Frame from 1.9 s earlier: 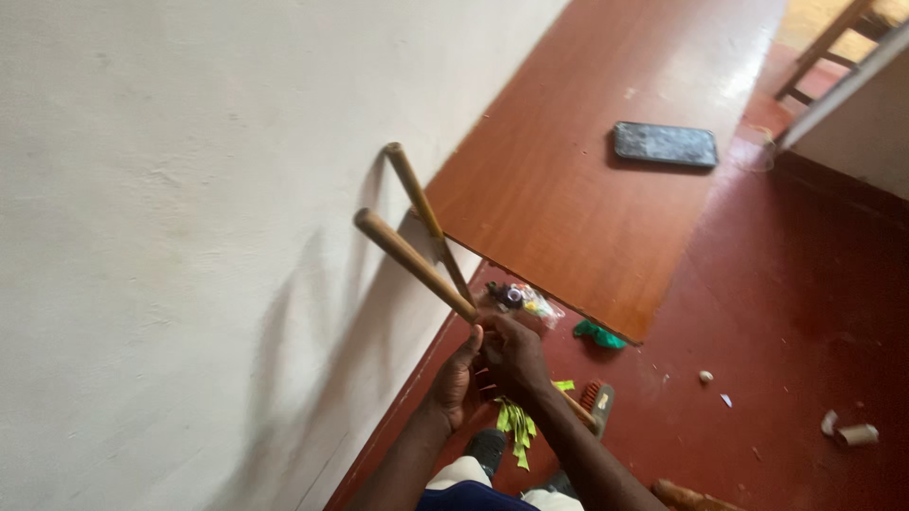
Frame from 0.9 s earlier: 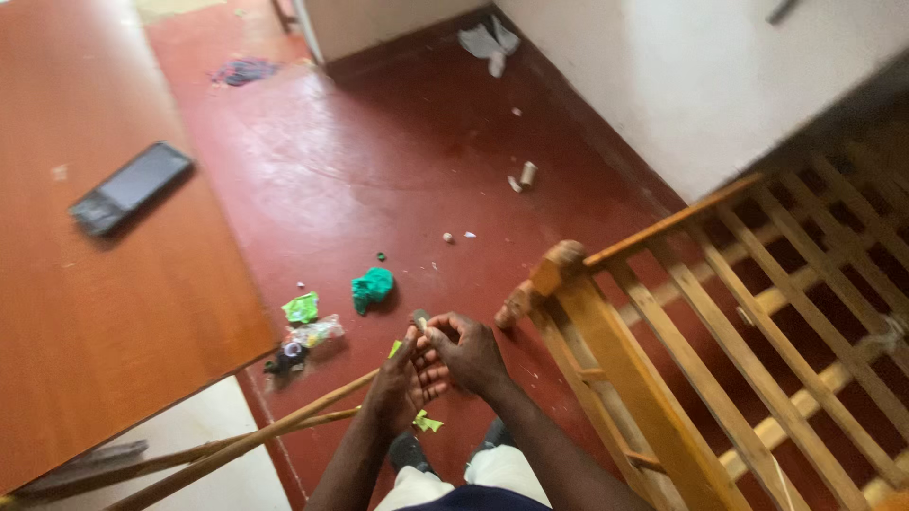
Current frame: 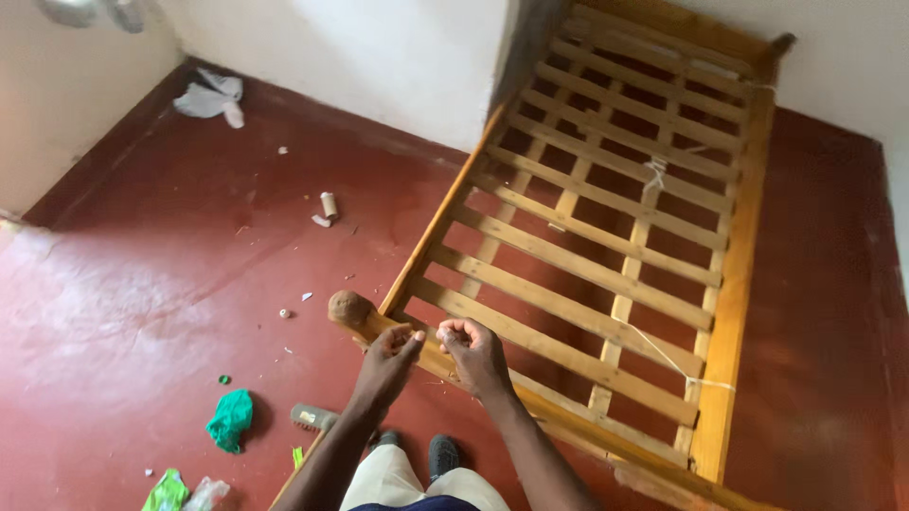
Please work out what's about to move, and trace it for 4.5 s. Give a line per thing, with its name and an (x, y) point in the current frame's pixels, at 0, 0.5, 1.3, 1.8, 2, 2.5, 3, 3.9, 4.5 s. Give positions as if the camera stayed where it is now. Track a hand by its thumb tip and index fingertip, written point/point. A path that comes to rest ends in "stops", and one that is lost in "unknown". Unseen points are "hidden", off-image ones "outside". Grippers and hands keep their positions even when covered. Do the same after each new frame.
wooden slatted bed frame: (604, 213) (604, 213) (604, 213) (604, 213) (604, 213) (603, 240) (600, 238) (597, 232) (603, 245)
left hand: (421, 333)/(419, 331) (350, 296)/(357, 294) (410, 319)/(415, 324) (501, 398)/(495, 382) (522, 420)/(520, 397) (525, 423)/(539, 393) (529, 414)/(535, 396) (525, 377)/(516, 390) (486, 383)/(484, 394)
right hand: (441, 330)/(440, 330) (379, 331)/(382, 322) (438, 345)/(446, 342) (535, 419)/(536, 412) (555, 437)/(554, 430) (570, 427)/(578, 440) (553, 406)/(581, 439) (574, 423)/(576, 431) (664, 478)/(637, 470)

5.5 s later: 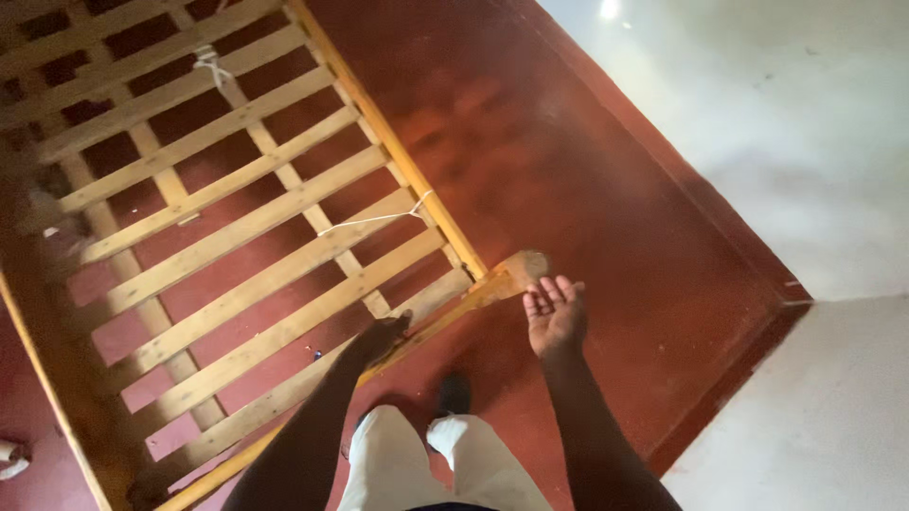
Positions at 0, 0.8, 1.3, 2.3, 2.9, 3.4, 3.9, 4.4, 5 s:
wooden slatted bed frame: (213, 192) (249, 169) (260, 170) (262, 188) (253, 188) (183, 212) (60, 283) (185, 175) (185, 175)
left hand: (412, 311)/(408, 335) (439, 360)/(420, 323) (426, 352)/(419, 327) (428, 342)/(424, 327) (426, 339)/(423, 322) (407, 372)/(403, 334) (250, 476)/(248, 442) outside/(35, 499) outside
right hand: (581, 282)/(558, 274) (526, 274)/(553, 263) (525, 277)/(550, 263) (516, 243)/(545, 247) (514, 242)/(552, 246) (478, 311)/(521, 305) (312, 433)/(358, 403) (156, 457)/(199, 421) outside/(15, 411)

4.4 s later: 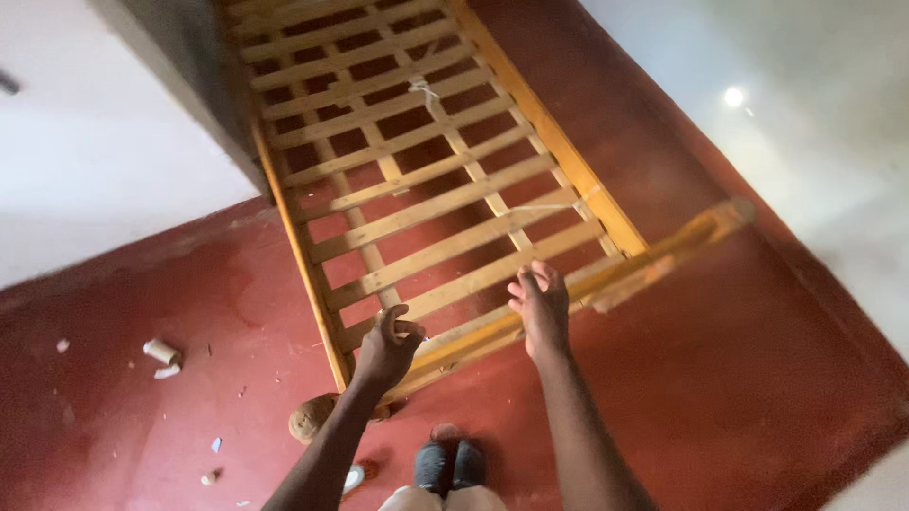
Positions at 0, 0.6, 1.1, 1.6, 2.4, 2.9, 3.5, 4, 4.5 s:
wooden slatted bed frame: (412, 170) (412, 170) (412, 170) (412, 170) (412, 170) (412, 170) (330, 150) (298, 175) (306, 178)
left hand: (419, 331)/(405, 307) (321, 319)/(319, 314) (321, 281)/(326, 275) (360, 309)/(363, 302) (364, 297)/(373, 292) (335, 315)/(349, 317) (317, 379)/(337, 381) (285, 420)/(311, 410) (315, 423)/(310, 428)
right hand: (525, 269)/(532, 264) (410, 242)/(422, 236) (415, 266)/(431, 262) (456, 301)/(466, 298) (419, 353)/(424, 353) (379, 403)/(387, 397) (321, 405)/(365, 424) (321, 431)/(348, 442) (333, 436)/(345, 426)

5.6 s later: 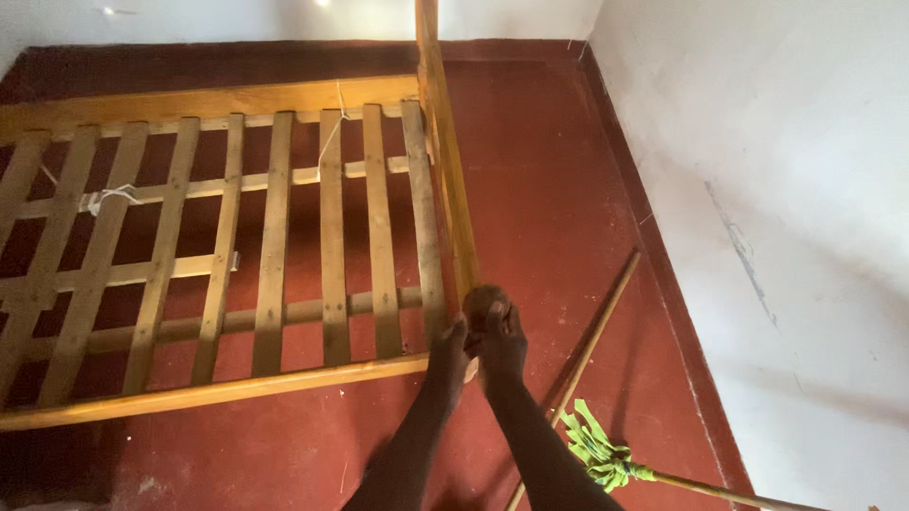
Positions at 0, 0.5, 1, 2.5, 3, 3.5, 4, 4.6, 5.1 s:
wooden slatted bed frame: (185, 248) (168, 255) (182, 237) (175, 253) (183, 247) (179, 252) (180, 238) (132, 268) (114, 272)
left hand: (457, 317)/(479, 322) (460, 335)/(470, 320) (457, 345)/(474, 340) (453, 319)/(492, 323) (464, 316)/(493, 319) (472, 314)/(496, 324) (470, 303)/(494, 308) (469, 353)/(512, 352) (386, 398)/(433, 373)
right hand: (497, 303)/(492, 296) (503, 303)/(496, 293) (505, 308)/(503, 299) (509, 321)/(488, 321) (509, 312)/(485, 320) (507, 306)/(484, 312) (506, 304)/(484, 306) (503, 316)/(502, 306) (456, 335)/(454, 334)

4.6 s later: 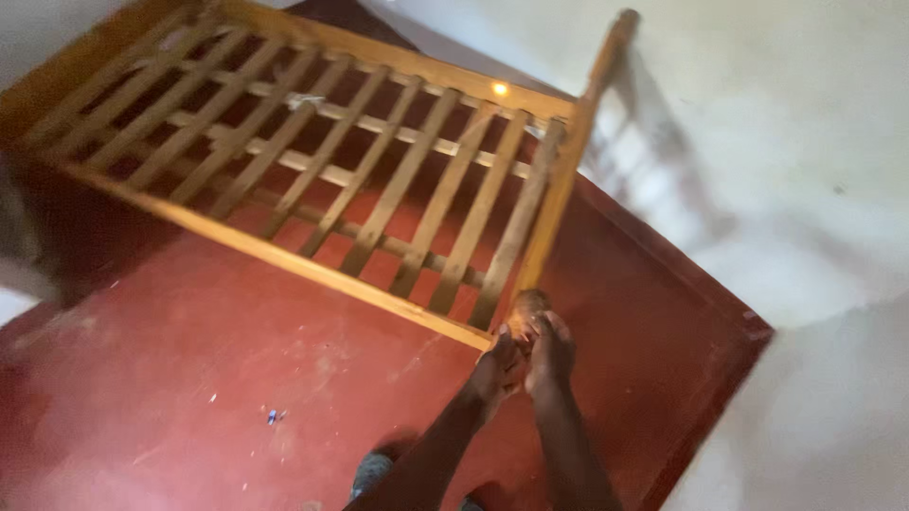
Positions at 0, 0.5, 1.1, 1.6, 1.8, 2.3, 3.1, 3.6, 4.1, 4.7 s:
left hand: (502, 325)/(534, 347) (432, 316)/(469, 326) (294, 330)/(360, 330) (216, 362)/(280, 340) (204, 419)/(261, 380) outside outside outside outside outside
right hand: (542, 319)/(546, 313) (500, 303)/(499, 303) (400, 291)/(397, 290) (298, 277)/(300, 286) (278, 302)/(279, 311) (270, 432)/(275, 437) outside outside outside outside

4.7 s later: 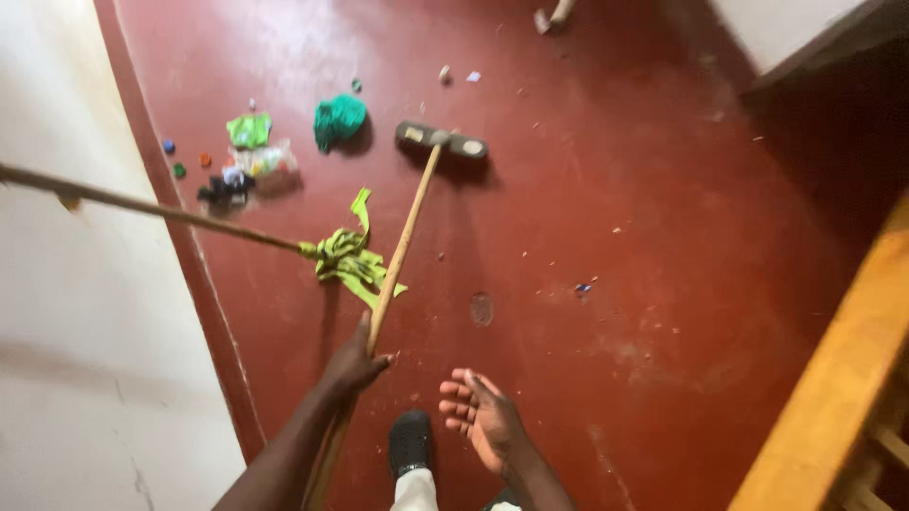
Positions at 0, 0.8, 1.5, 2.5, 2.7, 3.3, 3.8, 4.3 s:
broom with wooden handle and orange bristles: (384, 301) (527, 435) hidden hidden hidden hidden hidden hidden
left hand: (395, 360)/(368, 310) (450, 371)/(438, 379) outside outside outside outside outside outside
right hand: (474, 374)/(455, 378) outside outside unknown

